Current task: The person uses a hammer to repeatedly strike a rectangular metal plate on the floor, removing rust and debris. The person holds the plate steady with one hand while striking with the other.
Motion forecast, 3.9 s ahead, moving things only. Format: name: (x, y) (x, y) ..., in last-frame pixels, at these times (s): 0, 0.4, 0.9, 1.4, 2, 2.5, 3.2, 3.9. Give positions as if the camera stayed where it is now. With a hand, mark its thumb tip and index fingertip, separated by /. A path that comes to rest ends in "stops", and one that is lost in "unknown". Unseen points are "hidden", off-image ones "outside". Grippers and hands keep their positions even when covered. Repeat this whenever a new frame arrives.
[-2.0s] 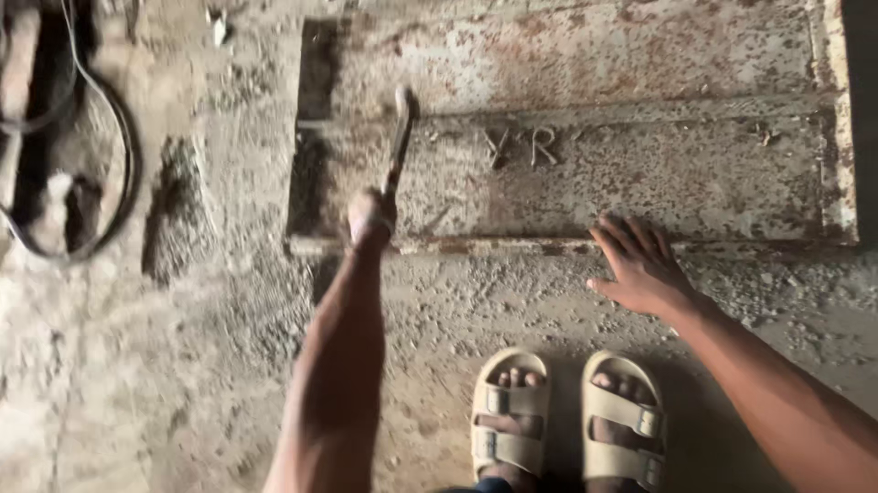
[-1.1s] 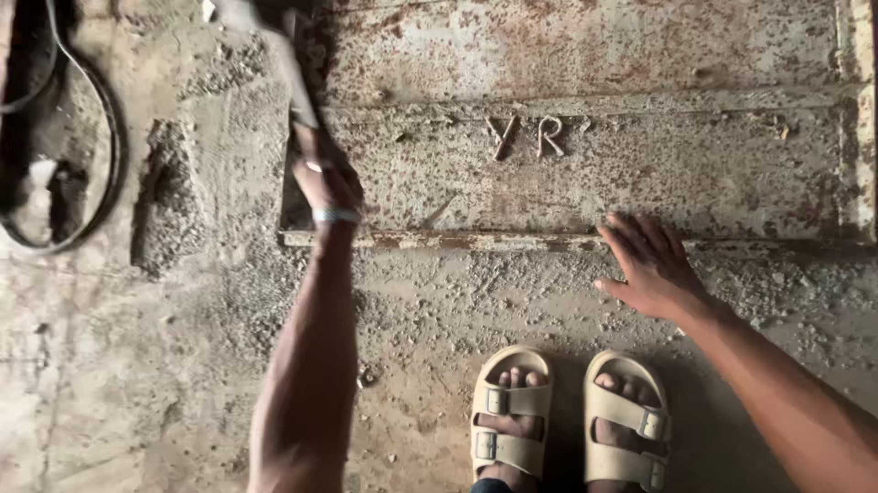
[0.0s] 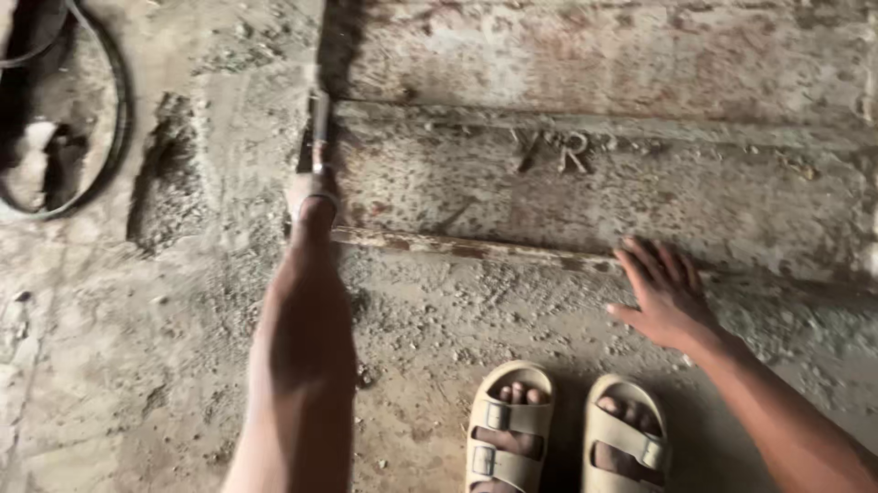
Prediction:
metal hammer: (322, 120) (333, 82) (383, 81) (430, 120) (431, 64) (437, 29) (508, 32) (559, 21)
left hand: (329, 152)/(316, 175) (333, 134)/(348, 174) (369, 128)/(382, 166) (421, 132)/(402, 166) (440, 108)/(431, 146) (433, 85)/(447, 127) (504, 102)/(501, 104) (541, 83)/(535, 121)
right hand: (610, 308)/(619, 247) (553, 231)/(564, 169) (556, 283)/(562, 221) (564, 290)/(569, 230) (563, 293)/(567, 231) (564, 292)/(566, 228) (567, 293)/(566, 227) (570, 295)/(567, 228)

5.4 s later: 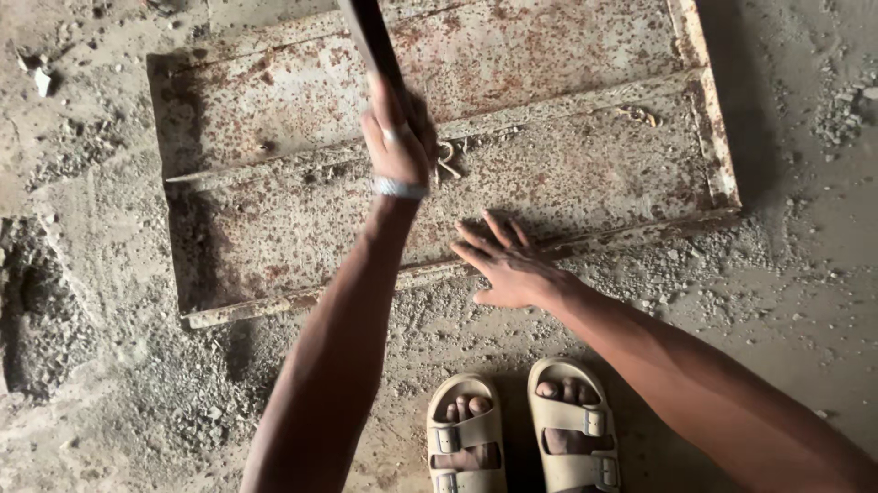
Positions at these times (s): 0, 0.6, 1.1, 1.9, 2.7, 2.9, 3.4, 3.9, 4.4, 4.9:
metal hammer: (375, 41) (453, 35) (434, 92) (488, 156) (629, 56) (529, 131) (667, 33) (646, 45) (613, 102) (658, 86)
left hand: (377, 92)/(411, 125) (442, 98)/(450, 129) (416, 151)/(417, 190) (472, 211)/(473, 220) (479, 251)/(449, 206) (474, 263)/(448, 209) stops
right hand: (480, 304)/(454, 243) (478, 302)/(454, 241) (480, 305)/(453, 242) (493, 210)/(490, 229) (644, 81)/(590, 113) (533, 155)/(543, 208) (663, 82)/(613, 129) (675, 93)/(634, 154) (625, 144)/(615, 199) (676, 105)/(648, 161)

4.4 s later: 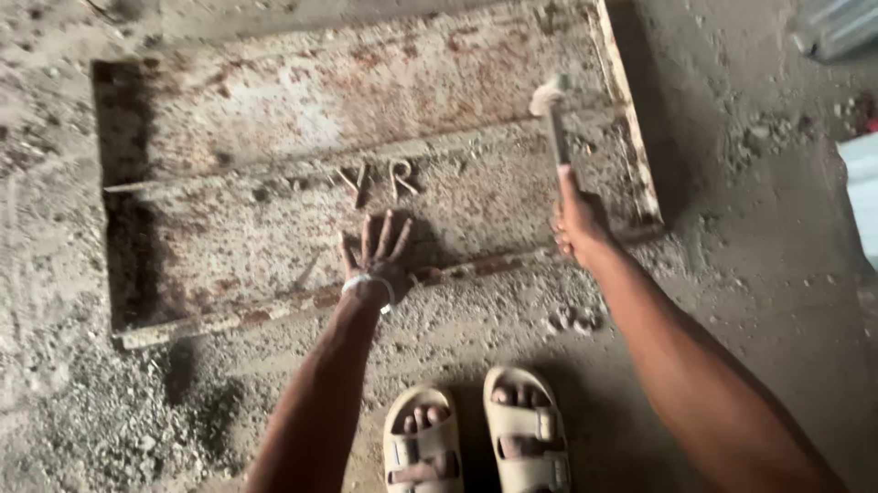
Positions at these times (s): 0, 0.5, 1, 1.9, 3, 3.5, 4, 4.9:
metal hammer: (558, 134) (594, 122) (725, 85) (645, 118) (518, 137) (475, 169) (511, 116) (478, 154)
right hand: (569, 170)/(563, 218) (609, 138)/(589, 185) (741, 96)/(677, 132) (673, 128)/(644, 174) (542, 157)/(544, 205) (496, 197)/(513, 234) (514, 165)/(511, 198) (504, 179)/(531, 218)

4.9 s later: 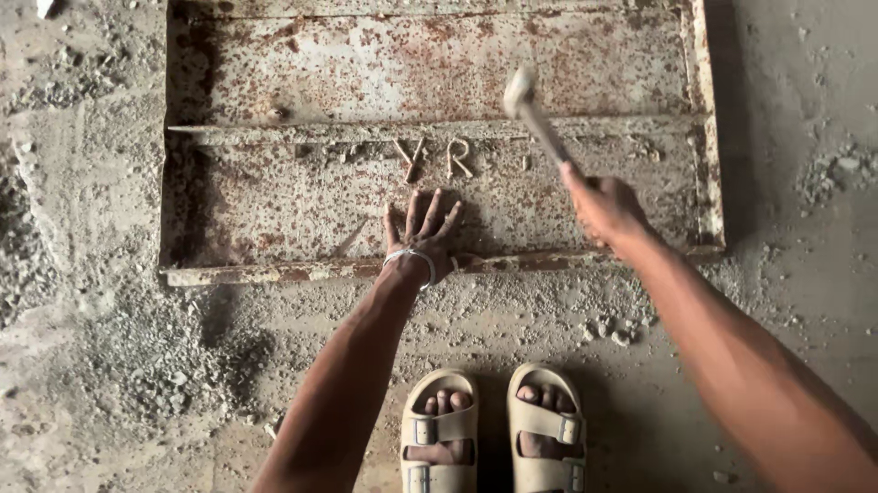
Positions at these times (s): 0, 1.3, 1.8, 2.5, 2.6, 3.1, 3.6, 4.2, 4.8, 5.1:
metal hammer: (546, 137) (532, 170) (536, 171) (558, 188) (558, 184) (568, 161) (590, 48) outside outside (514, 50)
rusty rectangular metal plate marked YR: (442, 130) (442, 130) (460, 130) (476, 159) (466, 150) stops
left hand: (475, 261)/(459, 202) (429, 271)/(408, 248) (427, 264)/(408, 252) (422, 280)/(395, 213) (422, 278)/(396, 212) (425, 275)/(396, 212) (425, 273)/(394, 214) (430, 266)/(395, 208) (432, 264)/(397, 206) (426, 270)/(400, 212)
right hand: (570, 168)/(590, 214) (544, 205)/(562, 235) (549, 209)/(566, 231) (571, 223)/(591, 254) (572, 224)/(591, 255) (560, 205)/(570, 229) (571, 75)/(563, 102) outside/(609, 17) outside (504, 93)/(521, 116)

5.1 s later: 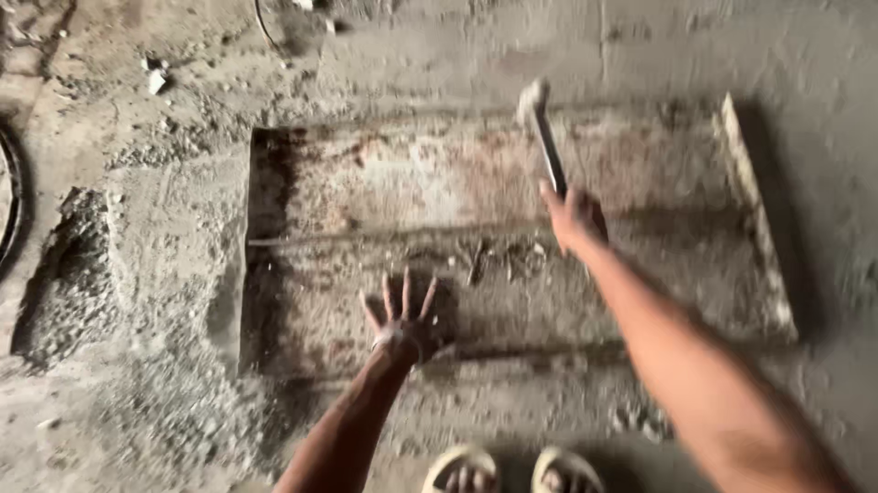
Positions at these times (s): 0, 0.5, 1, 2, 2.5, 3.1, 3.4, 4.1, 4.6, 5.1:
metal hammer: (549, 151) (614, 70) (556, 87) (626, 153) (611, 100) (534, 130) (538, 168) (412, 117) (341, 166) (379, 228)
left hand: (452, 342)/(432, 283) (452, 339)/(429, 275) (450, 340)/(431, 279) (451, 339)/(429, 276) (456, 340)/(429, 276) (450, 339)/(427, 276) (437, 346)/(429, 276) (395, 326)/(324, 289) (375, 329)/(325, 285) (364, 345)/(323, 297)
right hand: (537, 186)/(552, 206) (584, 94)/(563, 108) (574, 136)/(579, 173) (593, 194)/(585, 204) (585, 174)/(572, 176) (551, 203)/(544, 239) (527, 228)/(509, 250) (400, 184)/(406, 195) (379, 221)/(405, 242) (395, 267)/(420, 282)

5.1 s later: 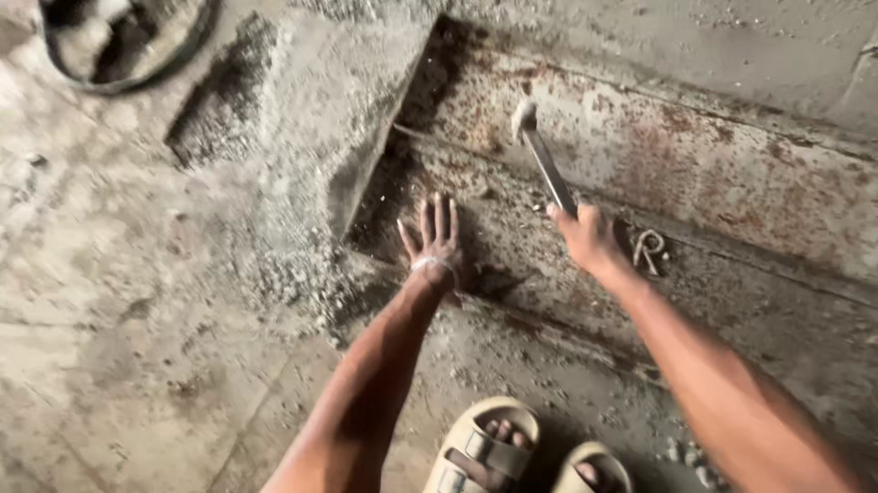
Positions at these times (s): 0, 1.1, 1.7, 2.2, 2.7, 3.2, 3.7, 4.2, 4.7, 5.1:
metal hammer: (545, 164) (688, 44) (679, 41) (555, 103) (505, 188) (762, 102) (711, 216) (761, 243) outside (733, 277)
left hand: (469, 272)/(450, 211) (465, 270)/(461, 200) (486, 270)/(463, 199) (502, 267)/(458, 194) (492, 273)/(456, 198) (498, 266)/(456, 195) (499, 246)/(465, 193) (591, 310)/(570, 239) (582, 315)/(565, 239) (585, 305)/(566, 237)
right hand: (543, 210)/(557, 236) (612, 103)/(589, 128) (630, 99)/(598, 136) (560, 174)/(572, 205) (518, 236)/(532, 243) (658, 154)/(642, 184) (679, 288)/(694, 310) (740, 277)/(718, 323) (877, 267)/(858, 300) (711, 333)/(720, 348)

